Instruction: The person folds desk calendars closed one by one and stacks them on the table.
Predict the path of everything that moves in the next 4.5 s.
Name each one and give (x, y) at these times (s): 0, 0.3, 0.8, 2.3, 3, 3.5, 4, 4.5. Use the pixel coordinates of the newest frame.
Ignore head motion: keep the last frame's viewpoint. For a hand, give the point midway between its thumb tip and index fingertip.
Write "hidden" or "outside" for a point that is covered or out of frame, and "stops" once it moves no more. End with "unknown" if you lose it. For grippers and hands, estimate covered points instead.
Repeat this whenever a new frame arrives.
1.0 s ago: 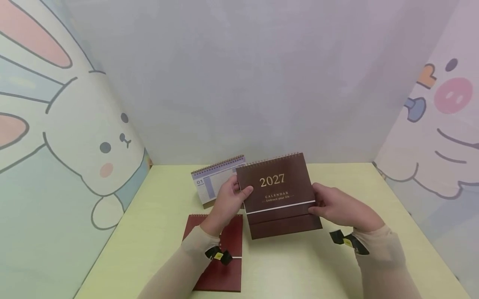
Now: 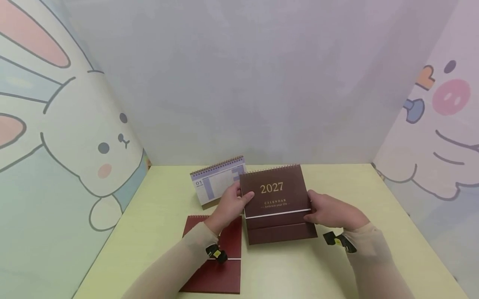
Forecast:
brown 2027 desk calendar: (278, 203) (278, 204) (277, 208) (280, 223) stops
left hand: (253, 191) (254, 192) (253, 199) (257, 215) (255, 218) (255, 218) (255, 219) (258, 205)
right hand: (306, 215) (306, 217) (305, 225) (301, 238) (302, 239) (303, 239) (302, 240) (303, 234)

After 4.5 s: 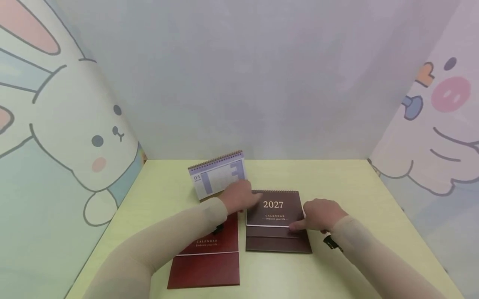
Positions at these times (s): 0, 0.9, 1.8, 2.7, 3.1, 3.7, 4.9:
left hand: (256, 200) (276, 215) unknown
right hand: (302, 229) (274, 214) (272, 219) stops

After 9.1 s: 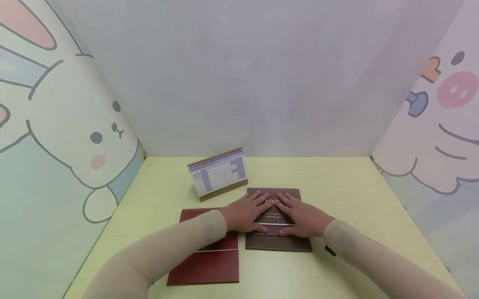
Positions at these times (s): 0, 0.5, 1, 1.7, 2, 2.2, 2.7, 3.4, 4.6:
left hand: (272, 220) (271, 219) (267, 218) (263, 217) (259, 215) (258, 214) (254, 211) (250, 211) (252, 208)
right hand: (277, 221) (278, 219) (280, 218) (283, 217) (286, 217) (287, 216) (291, 213) (297, 208) (299, 207)

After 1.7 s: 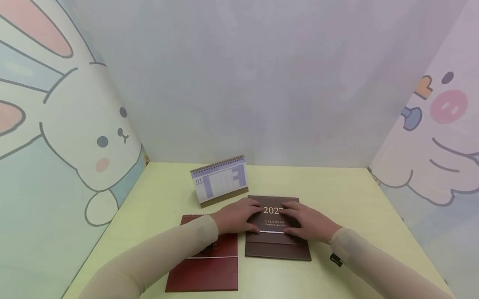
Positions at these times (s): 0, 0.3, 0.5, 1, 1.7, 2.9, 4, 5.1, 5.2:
left hand: (263, 223) (259, 222) (257, 220) (254, 217) (250, 218) (252, 215) (253, 209) (253, 205) (253, 204)
right hand: (283, 224) (285, 224) (287, 223) (290, 220) (296, 216) (298, 214) (299, 205) stops

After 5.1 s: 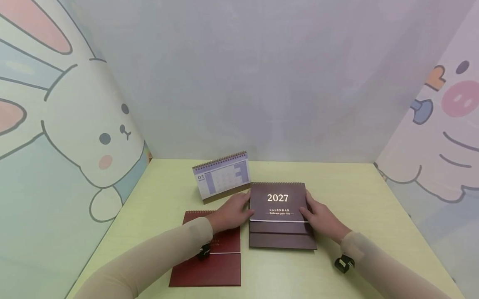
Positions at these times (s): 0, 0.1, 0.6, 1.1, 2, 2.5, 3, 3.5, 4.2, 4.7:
brown 2027 desk calendar: (281, 214) (280, 214) (279, 215) (278, 216) (271, 220) (267, 221) (262, 224) (257, 225) (251, 226) (247, 227)
left hand: (256, 201) (256, 201) (253, 201) (252, 202) (245, 206) (240, 207) (235, 210) (230, 211) (223, 212) (220, 214)
right hand: (305, 201) (305, 201) (303, 201) (302, 202) (295, 204) (292, 206) (287, 208) (282, 208) (276, 208) (272, 210)

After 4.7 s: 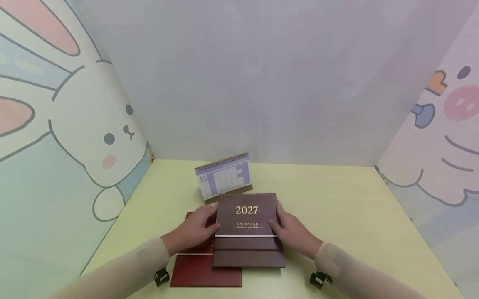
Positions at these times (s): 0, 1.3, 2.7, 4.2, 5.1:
brown 2027 desk calendar: (248, 228) (235, 234) (218, 240) (208, 245) (209, 246)
left hand: (222, 215) (209, 221) (194, 224) (187, 233) (186, 234)
right hand: (273, 211) (257, 220) (241, 228) (232, 237) (236, 235)

